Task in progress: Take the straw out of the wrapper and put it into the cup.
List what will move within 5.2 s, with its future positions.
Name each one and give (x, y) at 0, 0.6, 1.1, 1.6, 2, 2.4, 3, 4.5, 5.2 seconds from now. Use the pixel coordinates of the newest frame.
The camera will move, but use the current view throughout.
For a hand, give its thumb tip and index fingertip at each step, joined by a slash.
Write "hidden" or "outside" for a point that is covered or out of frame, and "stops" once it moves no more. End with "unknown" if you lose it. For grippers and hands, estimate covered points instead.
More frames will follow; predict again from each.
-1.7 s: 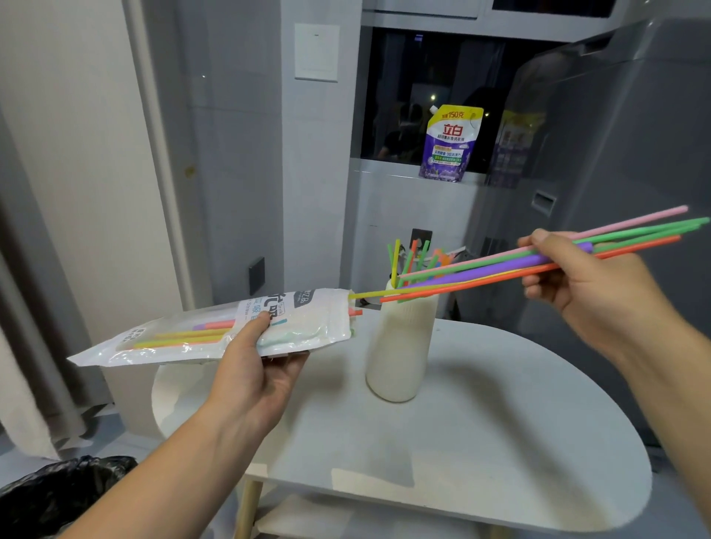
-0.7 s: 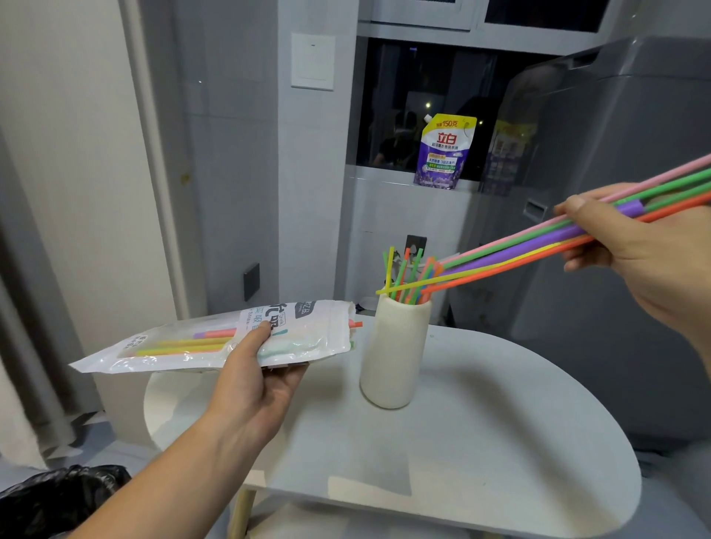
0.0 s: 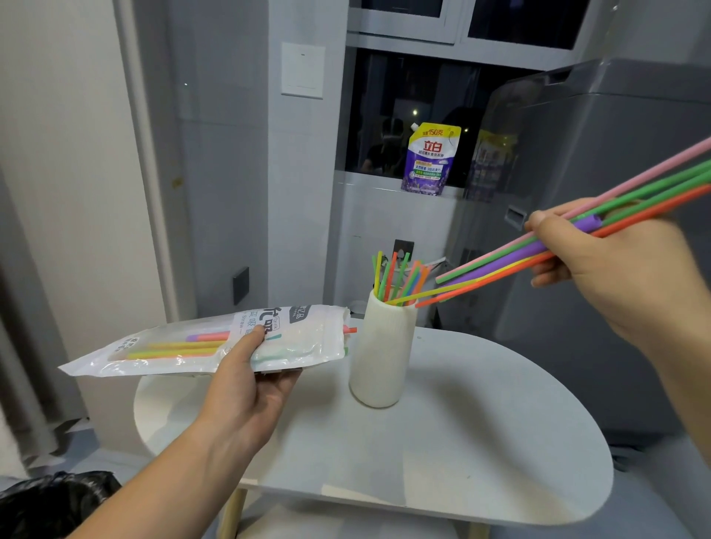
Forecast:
bunch of pink, green, purple and orange straws: (567, 233) (548, 211) (505, 219) (470, 221) (473, 222) (471, 218) (458, 221) (418, 246) (400, 281)
right hand: (537, 210)/(532, 218) (516, 192)/(517, 203) (474, 202)/(482, 212) (444, 205)/(454, 217) (450, 203)/(458, 217) (451, 199)/(457, 216) (433, 206)/(442, 213) (392, 236)/(409, 244) (417, 223)/(413, 239)

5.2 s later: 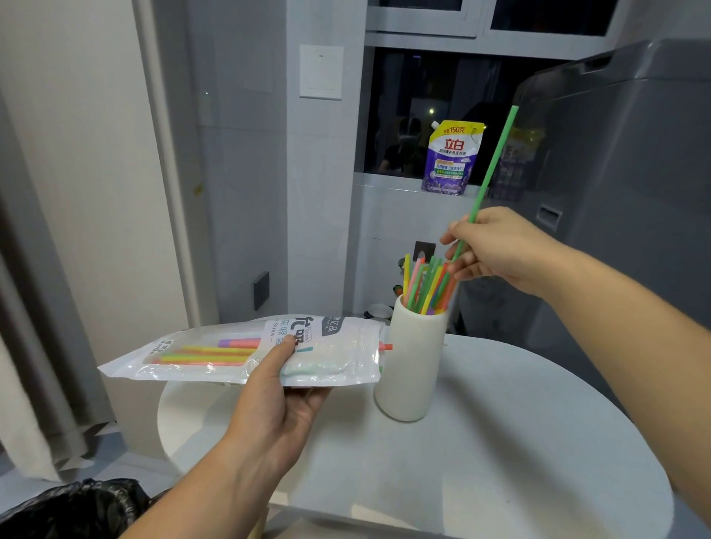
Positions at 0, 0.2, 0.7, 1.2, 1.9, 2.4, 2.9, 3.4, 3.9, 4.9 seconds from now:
white plastic straw package: (253, 351) (253, 351) (254, 352) (253, 352) (255, 343) (271, 324) (277, 363) (276, 361) (275, 362) (280, 358)
green straw: (481, 198) (493, 188) (511, 196) (488, 222) hidden hidden hidden hidden hidden hidden
bunch of purple, blue and pink straws: hidden hidden hidden hidden hidden (351, 347) (358, 346) (372, 340) (382, 333) (396, 328)
left hand: (305, 335)/(309, 328) (303, 336)/(307, 327) (305, 338)/(310, 331) (306, 337)/(310, 329) (315, 330)/(318, 317) (342, 344)/(342, 333) (323, 355)/(329, 349) (325, 350)/(328, 343) (327, 347)/(331, 339) (334, 344)/(338, 331)
right hand: (448, 226)/(443, 243) (461, 201)/(455, 227) (480, 198)/(471, 224) (450, 235)/(449, 258) (474, 281)/(459, 317) (417, 372)/(391, 381) (425, 318)/(417, 343) (456, 309)/(451, 331) (438, 309)/(438, 313) (436, 313)/(438, 311)

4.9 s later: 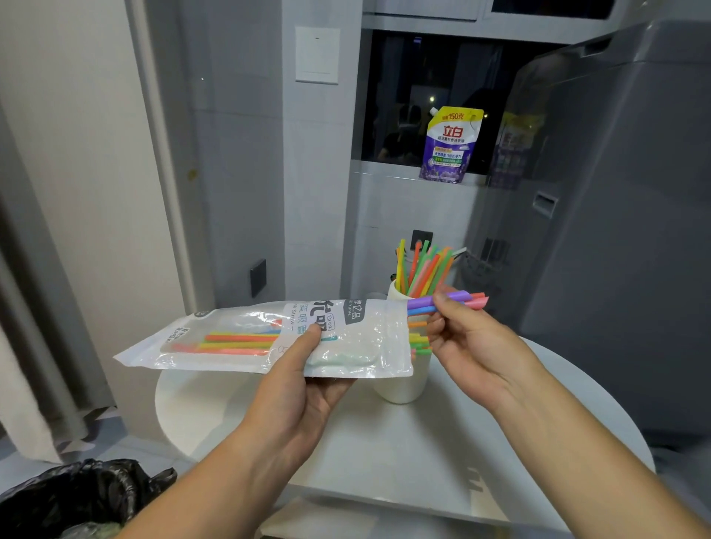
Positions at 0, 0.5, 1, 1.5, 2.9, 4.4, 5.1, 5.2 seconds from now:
white plastic straw package: (274, 339) (282, 339) (266, 342) (254, 340) (257, 342) (266, 340) (247, 331) (247, 333)
bunch of purple, blue and pink straws: (389, 310) (399, 302) (438, 288) (491, 256) (490, 244) (413, 272) stops
bunch of orange, green and yellow straws: hidden hidden hidden hidden (286, 341) (297, 341) (305, 334) (310, 334)
left hand: (327, 326)/(332, 313) (331, 328)/(335, 319) (314, 326)/(321, 319) (302, 322)/(307, 315) (306, 326)/(313, 319) (311, 327)/(317, 321) (309, 318)/(314, 307) (306, 319)/(311, 307)
right hand: (428, 296)/(430, 293) (442, 281)/(425, 293) (472, 261)/(457, 268) (541, 223)/(524, 236) (499, 208)/(500, 215) (426, 241)/(436, 206) (404, 336)/(398, 339) (411, 332)/(405, 332)

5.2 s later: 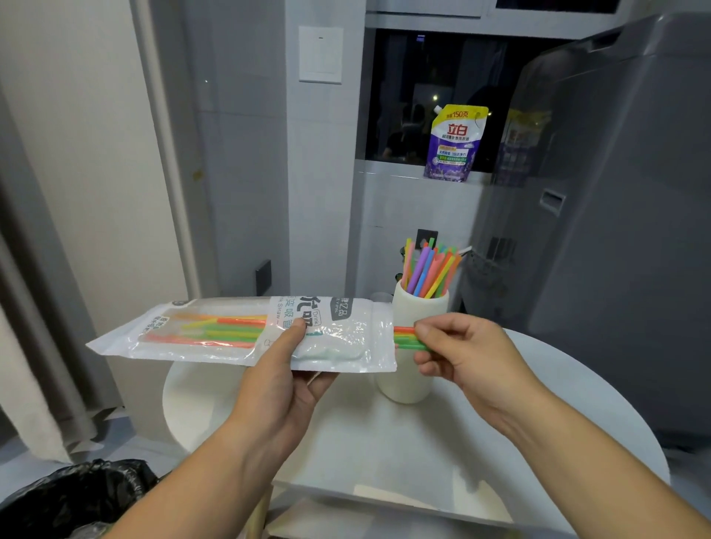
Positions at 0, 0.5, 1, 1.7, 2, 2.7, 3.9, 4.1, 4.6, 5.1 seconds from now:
white plastic straw package: (253, 333) (259, 338) (262, 338) (271, 342) (272, 340) (249, 335) (247, 336) (250, 335) (255, 335) (264, 336)
bunch of orange, green and yellow straws: (317, 335) (339, 330) (349, 323) (373, 317) (377, 312) (484, 257) (503, 227) (494, 228) (437, 254) (421, 267)
left hand: (313, 319)/(317, 307) (318, 329)/(321, 317) (319, 325)/(323, 315) (327, 328)/(332, 318) (325, 327)/(330, 317) (301, 319)/(306, 313) (302, 322)/(307, 316) (305, 322)/(310, 316) (310, 323)/(313, 317) (315, 326)/(320, 317)
right hand: (418, 331)/(412, 332) (430, 320)/(427, 319) (423, 315)/(416, 309) (433, 298)/(428, 304) (433, 293)/(419, 306) (518, 229)/(502, 244) (507, 204)/(512, 217) (492, 210)/(495, 223) (417, 250)/(440, 241) (405, 225)/(425, 175)

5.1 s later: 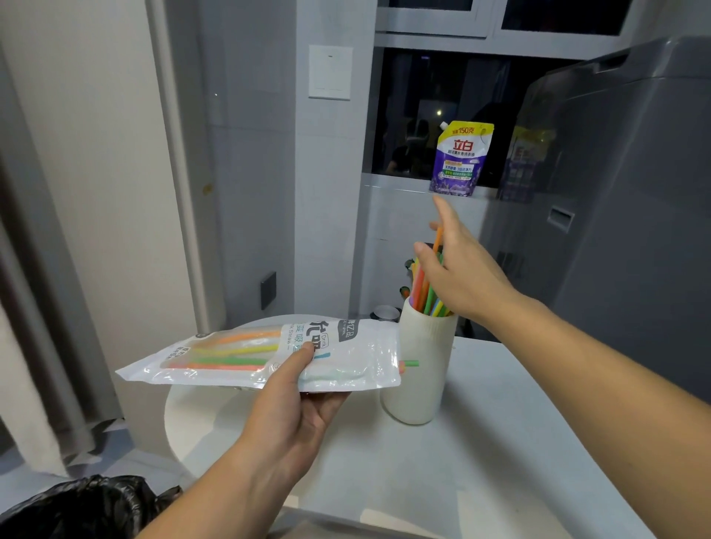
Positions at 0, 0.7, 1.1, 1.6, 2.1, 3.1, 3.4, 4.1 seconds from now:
white plastic straw package: (270, 353) (274, 353) (275, 347) (288, 325) (261, 337) (263, 347) (260, 346) (269, 352)
bunch of yellow, green, pink and orange straws: hidden hidden (291, 340) (323, 352) (322, 355) (336, 355) (353, 356) (376, 350)
left hand: (322, 343)/(327, 334) (325, 343)/(330, 332) (332, 338)/(335, 324) (363, 356)/(364, 344) (325, 339)/(327, 326) (326, 342)/(326, 329) stops
right hand: (414, 243)/(435, 193) (410, 248)/(414, 233) (475, 316)/(453, 321) (435, 372)/(402, 367) (406, 382)/(393, 384) (423, 369)/(413, 368) (431, 371)/(425, 367) (448, 345)/(451, 340)

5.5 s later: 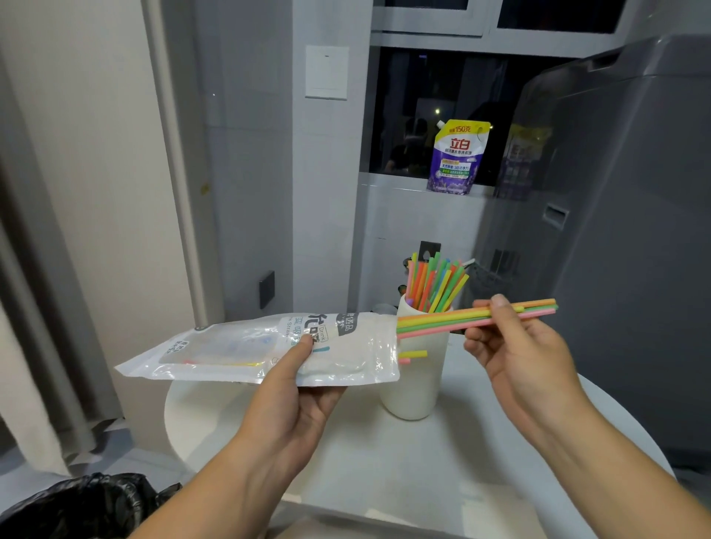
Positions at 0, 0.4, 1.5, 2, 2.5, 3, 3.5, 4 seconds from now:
white plastic straw package: (270, 350) (254, 346) (255, 346) (259, 347) (262, 346) (265, 346) (258, 326) (290, 289)
bunch of yellow, green, pink and orange straws: (428, 323) (489, 293) (543, 236) (480, 238) (435, 271) (434, 286) stops
left hand: (321, 335)/(327, 328) (304, 329)/(311, 322) (308, 333)/(315, 324) (312, 331)/(319, 324) (316, 331)/(323, 324) (316, 329)/(323, 321) (328, 326)/(327, 313) (368, 350)/(372, 328)
right hand: (495, 295)/(473, 307) (538, 258)/(513, 273) (573, 186)/(559, 207) (484, 193)/(483, 218) (411, 261)/(444, 237) (410, 265)/(415, 229) (435, 355)/(402, 369) (423, 382)/(377, 392)

